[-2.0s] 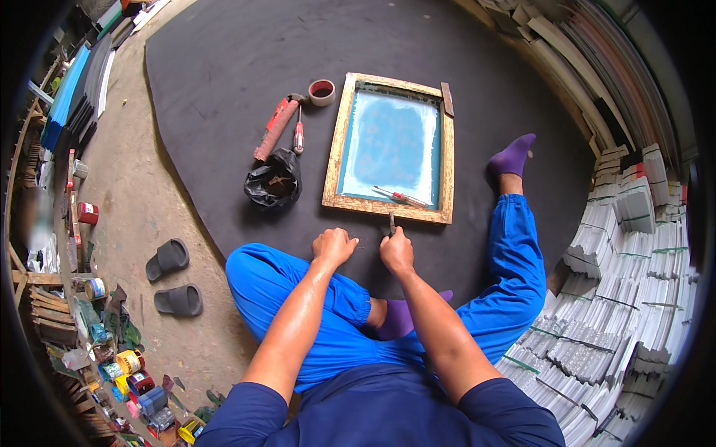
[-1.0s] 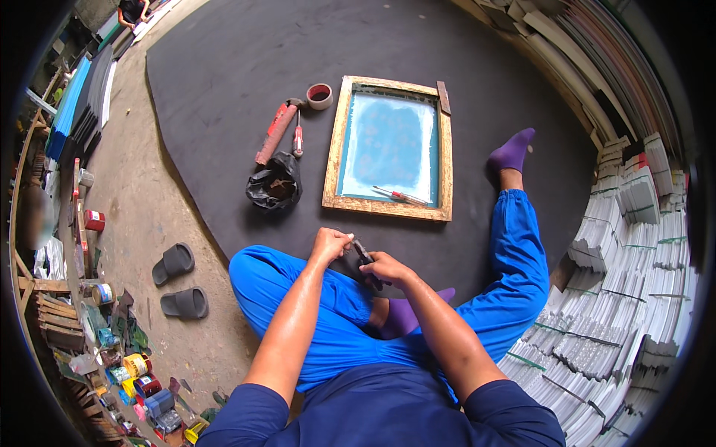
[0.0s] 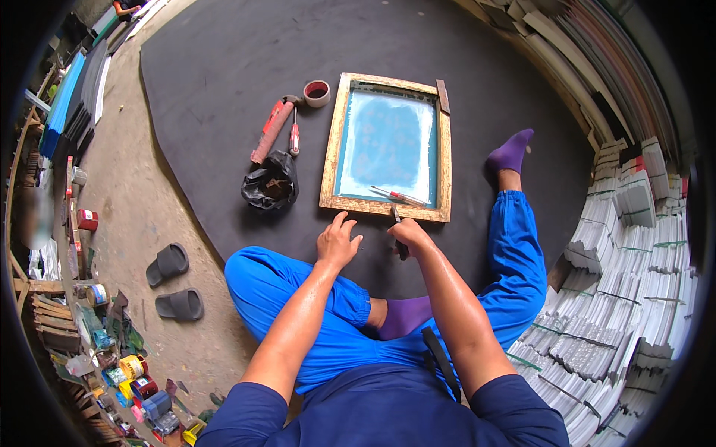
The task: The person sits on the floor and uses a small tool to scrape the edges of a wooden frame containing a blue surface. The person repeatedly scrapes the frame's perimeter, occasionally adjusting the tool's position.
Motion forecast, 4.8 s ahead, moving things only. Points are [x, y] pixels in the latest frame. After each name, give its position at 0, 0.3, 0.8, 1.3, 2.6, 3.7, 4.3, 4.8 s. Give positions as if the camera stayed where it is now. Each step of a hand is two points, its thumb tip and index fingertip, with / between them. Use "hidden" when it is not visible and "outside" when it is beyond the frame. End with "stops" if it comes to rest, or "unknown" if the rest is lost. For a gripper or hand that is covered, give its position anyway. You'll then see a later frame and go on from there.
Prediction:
dark metal pliers: [398, 226] [398, 225] [396, 227] [358, 252] [392, 224] [364, 253] [388, 235] [396, 224]
left hand: [359, 238]/[354, 222] [362, 237]/[356, 223] [357, 236]/[353, 223] [345, 239]/[345, 234] [359, 242]/[345, 243] [353, 242]/[352, 235] [347, 249]/[336, 247] [356, 247]/[341, 245]
right hand: [390, 231]/[392, 238] [396, 235]/[395, 238] [386, 237]/[382, 233] [359, 264]/[353, 261] [384, 231]/[386, 236] [363, 268]/[356, 263] [378, 238]/[379, 238] [387, 226]/[390, 231]

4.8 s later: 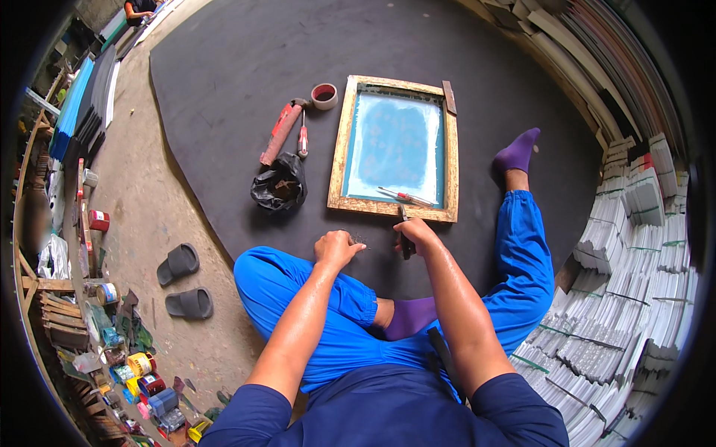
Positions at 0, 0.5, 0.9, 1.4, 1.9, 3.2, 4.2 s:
dark metal pliers: [404, 225] [402, 225] [381, 246] [374, 260] [397, 227] [374, 250] [403, 225]
left hand: [364, 247]/[349, 246] [366, 243]/[352, 243] [365, 238]/[363, 232] [352, 242]/[347, 241] [361, 254]/[343, 251] [362, 236]/[360, 235] [361, 244]/[346, 246]
right hand: [395, 226]/[398, 231] [400, 232]/[398, 234] [381, 253]/[378, 251] [370, 270]/[367, 259] [389, 228]/[389, 231] [373, 261]/[369, 258] [395, 229]/[399, 233]

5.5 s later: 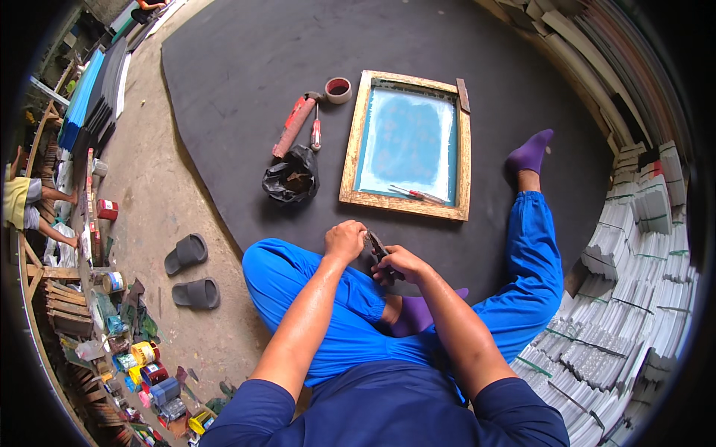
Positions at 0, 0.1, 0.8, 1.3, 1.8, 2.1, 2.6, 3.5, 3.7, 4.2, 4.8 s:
dark metal pliers: [379, 253] [389, 249] [402, 228] [402, 227] [404, 226] [411, 219] [412, 224] [405, 233] [407, 227] stops
left hand: [364, 231]/[363, 231] [360, 233]/[358, 234] [362, 238]/[357, 238] [365, 236]/[355, 238] [362, 223]/[357, 211] [366, 223]/[360, 209] [366, 224]/[361, 210] [360, 243]/[349, 244] [366, 245]/[350, 244] [372, 241]/[356, 243] [373, 238]/[357, 246]
right hand: [380, 265]/[373, 257] [384, 259]/[380, 251] [394, 231]/[394, 232] [394, 235]/[390, 234] [399, 234]/[405, 231] [417, 228]/[419, 226] [413, 232]/[414, 229] [395, 238]/[398, 241] [399, 230]/[402, 236] [402, 228]/[404, 239] [396, 231]/[397, 236]

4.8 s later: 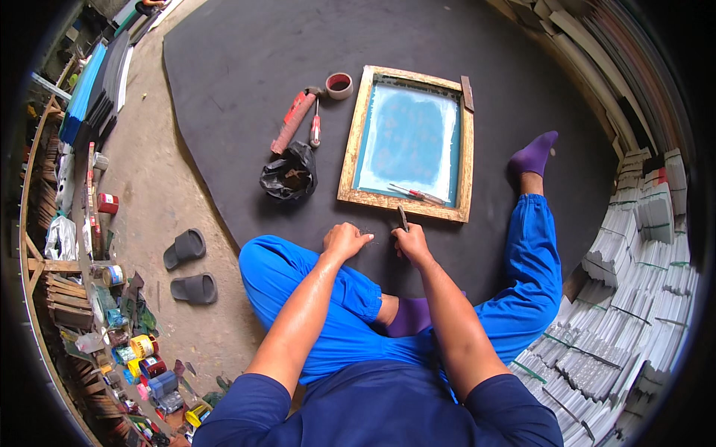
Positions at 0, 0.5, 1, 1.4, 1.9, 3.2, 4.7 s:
dark metal pliers: [404, 225] [403, 221] [406, 220] [406, 220] [385, 241] [402, 221] [405, 219]
left hand: [372, 237]/[356, 244] [374, 235]/[360, 244] [381, 234]/[367, 242] [381, 234]/[368, 243] [373, 228]/[372, 223] [369, 241]/[355, 239] [366, 242]/[350, 244]
right hand: [395, 230]/[396, 235] [397, 228]/[397, 236] [397, 225]/[400, 234] [401, 226]/[402, 231] [381, 251]/[376, 246] [396, 232]/[393, 229] [399, 227]/[399, 230]

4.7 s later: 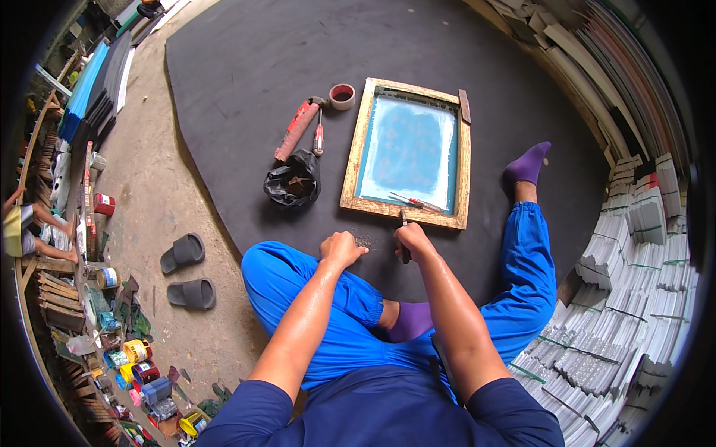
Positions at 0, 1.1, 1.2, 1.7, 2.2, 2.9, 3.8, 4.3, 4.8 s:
dark metal pliers: [404, 227] [377, 254] [377, 255] [405, 229] [408, 227] [381, 251] [409, 229] [417, 226] [407, 228]
left hand: [366, 250]/[350, 251] [365, 239]/[364, 237] [363, 238]/[360, 237] [367, 247]/[351, 247] [373, 245]/[358, 247] [371, 238]/[371, 234] [364, 249]/[352, 248] [369, 245]/[358, 246] [370, 241]/[361, 241]
right hand: [398, 235]/[398, 238] [377, 267]/[369, 258] [376, 268]/[370, 260] [399, 233]/[399, 236] [401, 233]/[401, 236] [381, 261]/[377, 262] [401, 234]/[404, 238] [410, 227]/[414, 233] [403, 232]/[406, 237]

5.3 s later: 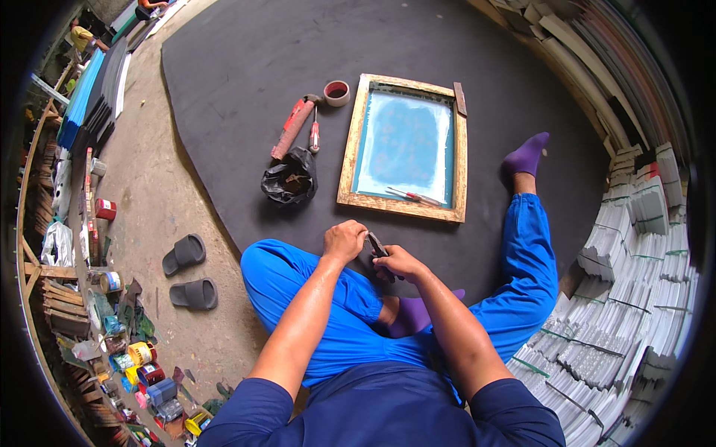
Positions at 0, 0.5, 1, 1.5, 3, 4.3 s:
dark metal pliers: [379, 250] [404, 225] [403, 222] [406, 223] [375, 251] [402, 221]
left hand: [365, 231]/[364, 230] [363, 243]/[353, 244] [367, 242]/[356, 243] [369, 241]/[357, 244] [360, 229]/[357, 229] [372, 235]/[359, 239]
right hand: [375, 260]/[374, 259] [395, 227]/[399, 235] [395, 224]/[400, 233] [398, 226]/[403, 233] [373, 261]/[368, 255] [400, 230]/[401, 240]

